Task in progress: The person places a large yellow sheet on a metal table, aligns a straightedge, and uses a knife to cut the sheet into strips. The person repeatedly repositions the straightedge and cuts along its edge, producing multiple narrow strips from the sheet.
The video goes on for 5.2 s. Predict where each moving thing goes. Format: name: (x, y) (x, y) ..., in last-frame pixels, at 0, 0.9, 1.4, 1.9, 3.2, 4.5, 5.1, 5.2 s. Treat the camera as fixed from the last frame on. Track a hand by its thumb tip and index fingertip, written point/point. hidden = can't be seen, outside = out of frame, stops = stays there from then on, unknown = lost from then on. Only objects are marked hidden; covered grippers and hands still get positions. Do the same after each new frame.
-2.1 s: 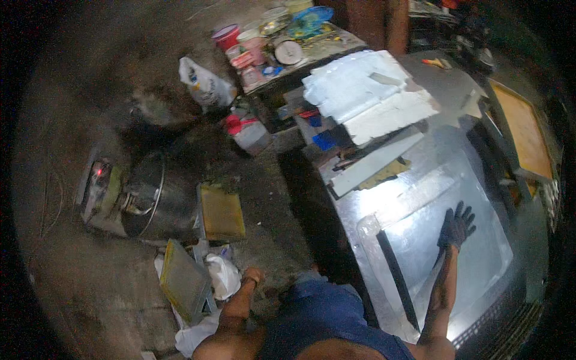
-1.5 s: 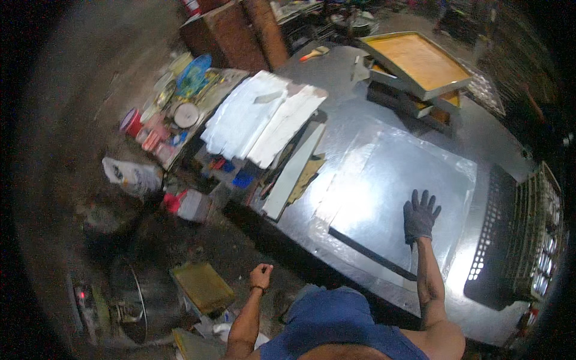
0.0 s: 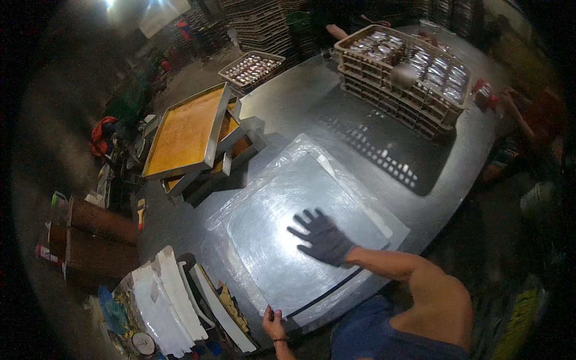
square metal baking tray: (301, 229) (301, 229) (307, 235) (300, 235) (394, 287) outside outside outside
left hand: (279, 309)/(268, 305) (221, 272)/(218, 258) (247, 277)/(240, 271) (251, 279)/(246, 268) (278, 315)/(275, 284) outside/(310, 352) (293, 336)/(296, 325) (297, 342)/(305, 333)
right hand: (301, 247)/(291, 227) (353, 156)/(360, 144) (353, 197)/(356, 185) (353, 203)/(349, 189) outside/(510, 302) outside outside outside

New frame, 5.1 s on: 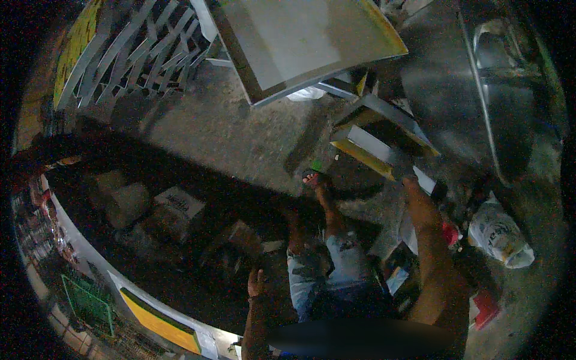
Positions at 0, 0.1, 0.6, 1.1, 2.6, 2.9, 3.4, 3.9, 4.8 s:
square metal baking tray: (383, 160) (383, 158) (383, 149) hidden hidden hidden hidden (233, 317) (233, 317)
white plastic liner sheet: outside outside outside outside outside outside outside (163, 342) (163, 352)
left hand: (261, 271)/(255, 267) (263, 268)/(253, 260) (278, 270)/(269, 264) (239, 310)/(248, 307) outside outside outside (224, 338)/(226, 336) (259, 356)/(261, 347)
right hand: (386, 157)/(395, 148) (390, 153)/(400, 145) (383, 165)/(391, 152) (295, 203)/(288, 187) (198, 345)/(203, 339) (191, 353)/(201, 343) (161, 346)/(170, 348) (126, 290)/(126, 285) (116, 268)/(110, 264)

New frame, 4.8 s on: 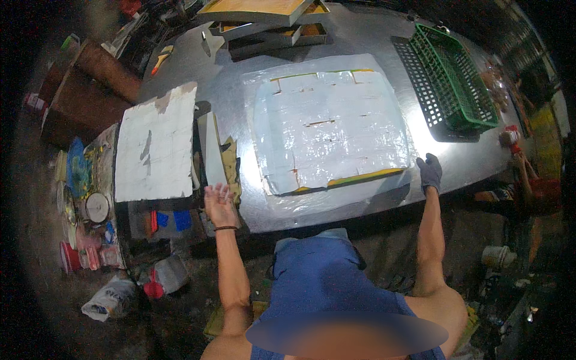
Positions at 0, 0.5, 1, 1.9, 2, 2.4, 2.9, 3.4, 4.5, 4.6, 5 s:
large yellow sheet: (360, 177) (360, 177) (360, 177) (360, 177) (360, 177) (360, 177) (360, 177) (349, 181) (335, 186) (338, 187) (325, 228)
white plastic liner sheet: (326, 129) (326, 129) (326, 129) (326, 129) (326, 129) (326, 129) (267, 136) (267, 133) (266, 129) (265, 129) (244, 164)
worn white and brown board: (155, 146) (150, 151) (265, 119) (340, 128) (341, 129) (336, 127) (336, 127) (340, 124) (335, 125) (335, 127) (327, 154)
clear plastic sheet: (333, 200) (333, 200) (333, 200) (333, 200) (333, 200) (333, 200) (333, 200) (300, 202) (312, 59) (313, 58) (307, 80)
left hand: (208, 188)/(214, 184) (189, 179)/(194, 175) (237, 175)/(237, 160) (278, 185)/(290, 174) (279, 186)/(290, 175) (258, 190)/(250, 178) (268, 186)/(270, 186) (267, 183)/(263, 182) (311, 175)/(321, 171) (311, 173)/(321, 168) (303, 175)/(314, 168)
right hand: (417, 160)/(427, 154) (402, 162)/(410, 154) (261, 181)/(305, 113) (335, 168)/(330, 186) (335, 168)/(331, 188) (350, 187)/(348, 204) (321, 212)/(313, 223) (367, 174)/(354, 174) (343, 140)/(348, 126) (321, 134)/(332, 111) (306, 158)/(318, 134)

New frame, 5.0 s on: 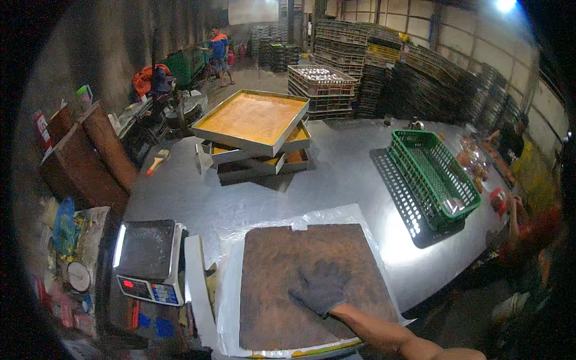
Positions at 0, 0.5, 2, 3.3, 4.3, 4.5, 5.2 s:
large yellow sheet: (311, 351) (328, 221) (313, 260) stops
white plastic liner sheet: (229, 292) (347, 227) hidden (375, 240) stops
worn white and brown board: (311, 283) hidden hidden hidden hidden hidden (385, 239)
large dark board with white patches: hidden (306, 169) (315, 265) (234, 34) (263, 124) stops
clear plastic sheet: (288, 219) (345, 204) (335, 317) (270, 45) (274, 138) stops
left hand: (288, 303)/(299, 295) (332, 228)/(321, 207) (236, 298)/(225, 289) (159, 24)/(163, 27) (172, 165)/(173, 168) (208, 248)/(205, 248) (234, 290)/(228, 297)
right hand: (290, 288)/(301, 265) (335, 259)/(326, 245) (402, 263)/(405, 265) (395, 73)/(393, 75) (365, 156)/(359, 160) (387, 227)/(390, 228) (387, 254)/(386, 254)

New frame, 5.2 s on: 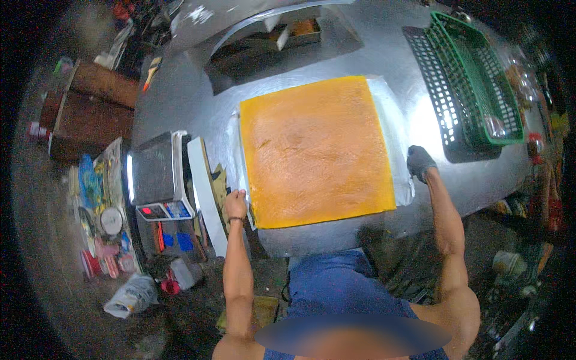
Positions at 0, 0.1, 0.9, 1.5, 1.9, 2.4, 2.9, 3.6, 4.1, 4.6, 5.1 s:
white plastic liner sheet: (394, 139) (393, 138) (233, 169) stops
worn white and brown board: (409, 139) (417, 136) (376, 102) (156, 164) (153, 168) stops
long white straightedge: (206, 196) (206, 196) (206, 196) (206, 196) (206, 196) (206, 196) (206, 196) (206, 196) (217, 197) (260, 181) (255, 182)
long knife with dark handle: hidden hidden hidden hidden hidden hidden hidden (206, 223) (206, 223) (202, 206) (205, 211)
left hand: (243, 191)/(239, 198) (246, 192)/(242, 199) (279, 253)/(269, 220) (156, 207)/(155, 201) (155, 219)/(157, 217) (193, 254)/(184, 251) (191, 226)/(184, 219) (210, 245)/(207, 246) (215, 231)/(210, 225) (220, 230)/(215, 225) (227, 241)/(226, 233)
right hand: (409, 158)/(408, 157) (419, 147)/(418, 146) (481, 170)/(483, 165) (287, 184)/(296, 165) (255, 250)/(250, 235) (369, 214)/(379, 200) (396, 232)/(412, 232) (383, 189)/(393, 172) (239, 239)/(248, 232) (292, 229)/(297, 224) (296, 225)/(311, 219)

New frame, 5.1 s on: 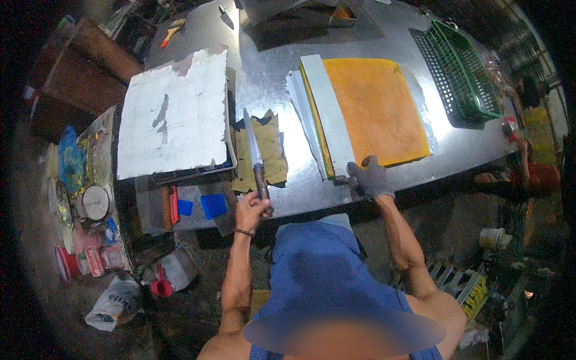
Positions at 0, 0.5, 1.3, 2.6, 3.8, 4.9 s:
long knife with dark handle: (255, 155) (389, 145) (370, 138) (365, 144) stops
left hand: (269, 200)/(263, 193) (336, 142)/(324, 127) (337, 118)/(315, 90) (344, 119)/(320, 92) (346, 121)/(323, 90) (342, 125)/(322, 91)
right hand: (354, 169)/(363, 165) (363, 179)/(367, 181) (348, 176)/(352, 178) stops

